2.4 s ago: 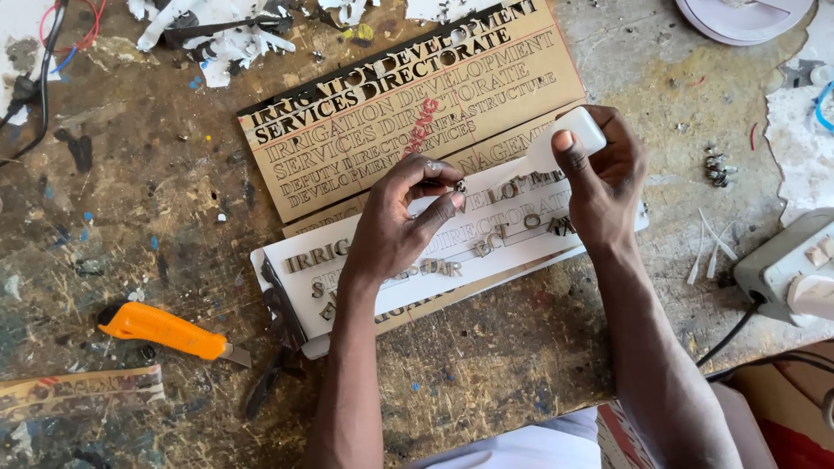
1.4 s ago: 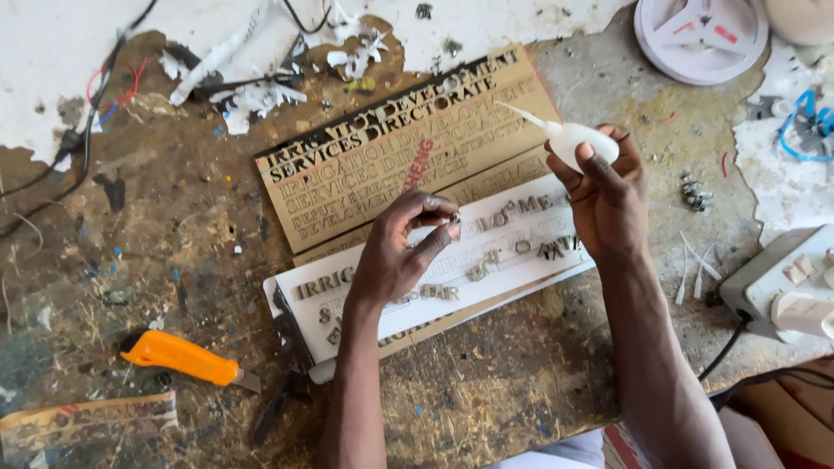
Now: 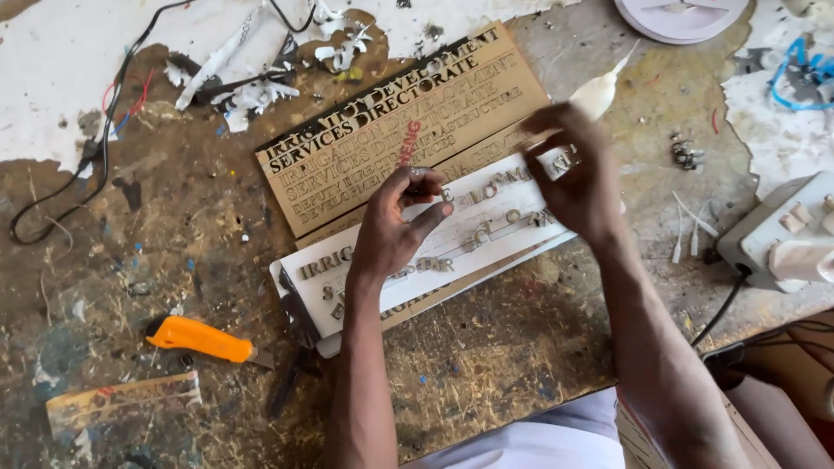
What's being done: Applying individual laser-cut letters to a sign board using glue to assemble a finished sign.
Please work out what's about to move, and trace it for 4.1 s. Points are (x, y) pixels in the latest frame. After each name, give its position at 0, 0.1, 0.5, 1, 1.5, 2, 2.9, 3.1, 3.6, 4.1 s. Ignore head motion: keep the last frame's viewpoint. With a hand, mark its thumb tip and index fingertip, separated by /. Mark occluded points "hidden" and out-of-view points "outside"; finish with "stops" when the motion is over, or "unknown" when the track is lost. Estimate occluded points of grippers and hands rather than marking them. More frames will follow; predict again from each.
small laser-cut letter: (443, 194) (444, 194) (446, 196) (449, 199) (444, 204) (450, 204) stops
left hand: (453, 209)/(440, 183) (453, 211)/(440, 184) (457, 213)/(446, 185) (456, 211)/(448, 186) (444, 193)/(437, 181) (445, 193)/(442, 180) (455, 203)/(447, 184) stops
right hand: (523, 150)/(521, 126) (472, 191)/(459, 175) (458, 202)/(445, 189) (459, 203)/(444, 188) (469, 199)/(458, 185) (471, 205)/(457, 192) (473, 206)/(453, 189) (473, 207)/(454, 191) (460, 204)/(453, 192) (457, 203)/(453, 192)

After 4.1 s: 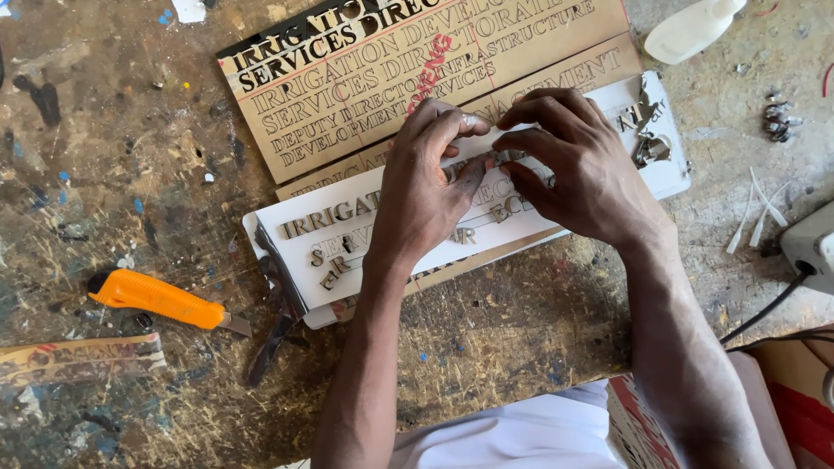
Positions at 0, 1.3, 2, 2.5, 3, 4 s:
left hand: (491, 161)/(488, 134) (474, 147)/(484, 131) (481, 148)/(485, 134) (485, 152)/(485, 132) (483, 152)/(485, 134) (488, 157)/(482, 144)
right hand: (497, 162)/(494, 146) (498, 161)/(496, 145) (497, 160)/(493, 146) (497, 158)/(490, 145) (520, 152)/(502, 127) (498, 160)/(496, 146)

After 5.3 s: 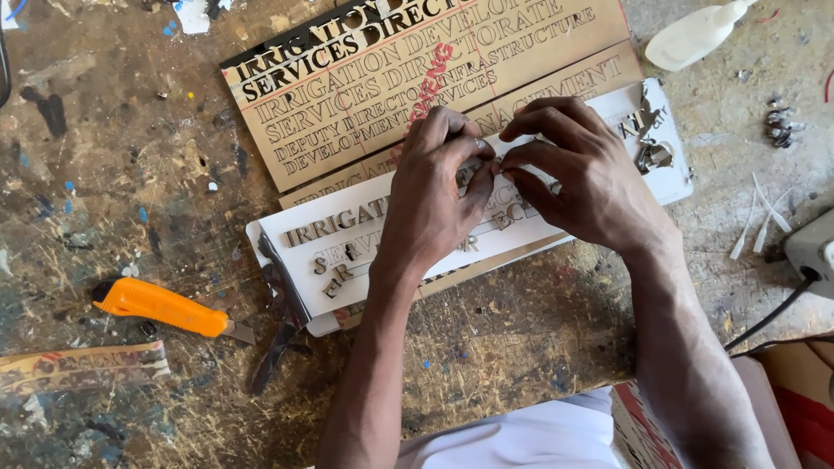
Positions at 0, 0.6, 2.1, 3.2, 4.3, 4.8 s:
right hand: (499, 172)/(505, 164) (501, 168)/(506, 161) (500, 163)/(505, 155) (497, 162)/(504, 156) (499, 162)/(503, 156) (509, 156)/(508, 153)

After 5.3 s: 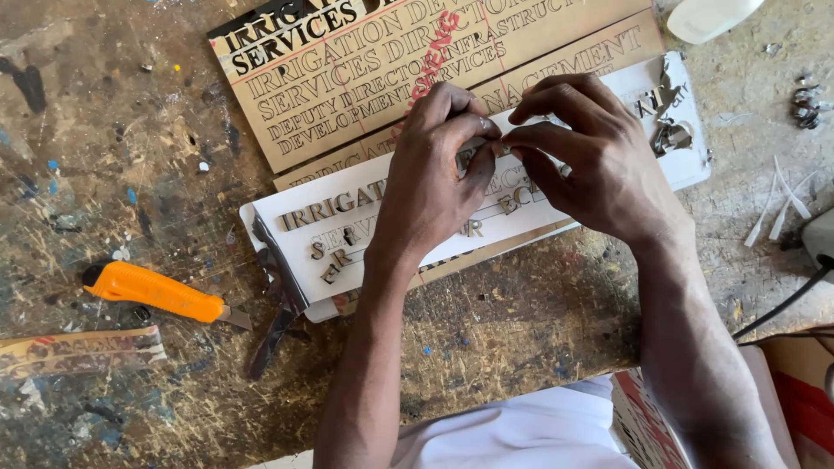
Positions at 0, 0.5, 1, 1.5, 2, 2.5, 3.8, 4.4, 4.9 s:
small laser-cut letter: (503, 146) (498, 139) (496, 142) (504, 151) (513, 185) (525, 183) (524, 200) stops
left hand: (499, 154)/(495, 134) (495, 140)/(497, 126) (496, 140)/(494, 130) (497, 137)/(494, 134) (501, 140)/(493, 132) (494, 136)/(492, 133) (498, 142)/(492, 128) (492, 234)/(456, 160) (471, 254)/(442, 168)
right hand: (509, 143)/(503, 137) (509, 147)/(499, 144) (506, 154)/(496, 148) (504, 162)/(500, 152) (596, 102)/(581, 104) (638, 87)/(619, 87) (620, 79)/(616, 72) (673, 163)/(703, 114) (674, 188)/(688, 150)

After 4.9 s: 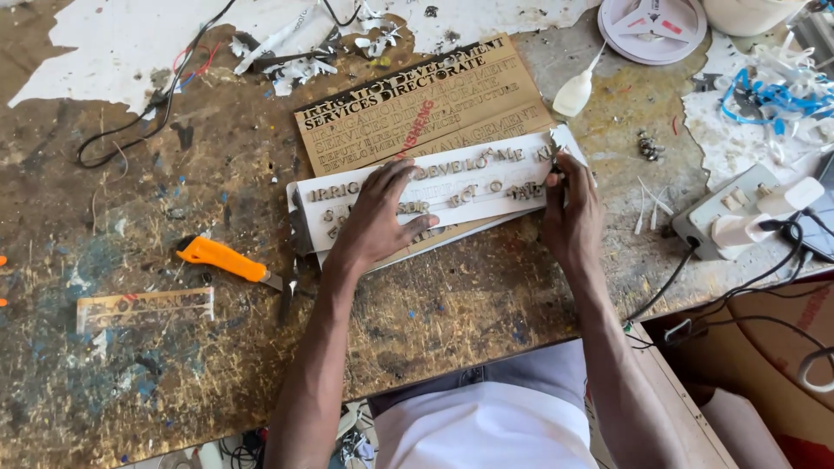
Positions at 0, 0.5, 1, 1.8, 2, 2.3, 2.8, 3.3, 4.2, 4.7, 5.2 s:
white glue bottle with thin nozzle: (573, 94) (573, 94) (574, 93) (562, 94) (538, 111) (528, 116) (523, 120) stops
small laser-cut letter: (457, 165) (457, 165) (457, 162) (452, 144) (444, 134) (439, 124) stops
left hand: (436, 222)/(419, 172) (419, 183)/(415, 166) (462, 180)/(461, 161) (454, 166)/(452, 158) (447, 159)/(447, 153) (441, 153)/(443, 149) stops
right hand: (554, 176)/(558, 157) (596, 148)/(601, 125) (567, 106)/(571, 77) (551, 94)/(559, 95) (533, 97)/(539, 117) (517, 103)/(526, 122) (510, 112)/(521, 124) (505, 112)/(512, 119) (506, 113)/(516, 120) (506, 111)/(515, 117) (508, 112)/(520, 125)

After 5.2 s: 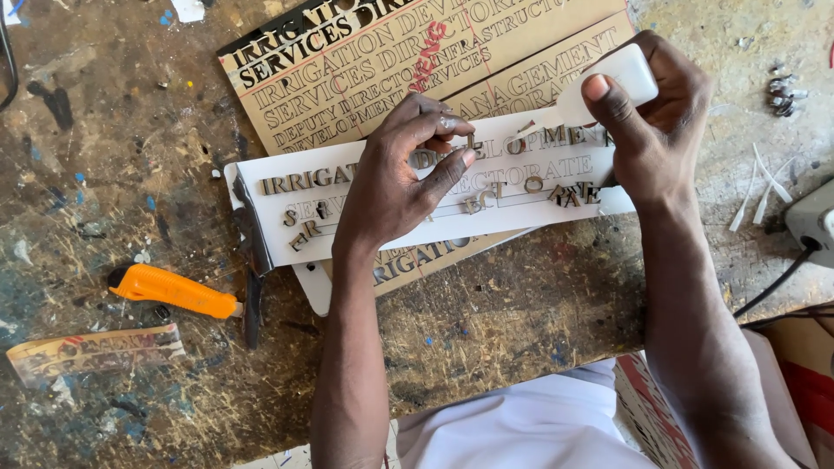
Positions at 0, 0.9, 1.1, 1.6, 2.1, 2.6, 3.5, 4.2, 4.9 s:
white glue bottle with thin nozzle: (610, 86) (615, 85) (619, 85) (750, 24) (747, 10) (734, 21) stops
small laser-cut letter: (470, 141) (470, 141) (471, 142) (474, 146) (492, 156) (489, 151) (482, 153) stops
left hand: (470, 155)/(475, 137) (471, 153)/(476, 138) (473, 154)/(477, 137) (475, 158)/(478, 137) (488, 173)/(486, 144) (493, 165)/(482, 142) (479, 158)/(485, 137) (472, 155)/(479, 142) (472, 156)/(480, 145)
right hand: (591, 81)/(602, 90) (595, 79)/(613, 92) (597, 82)/(617, 94) (697, 16)/outside (721, 37)/(789, 6) (509, 151)/(507, 140) (502, 160)/(500, 155) (498, 154)/(496, 150) (497, 154)/(493, 149)

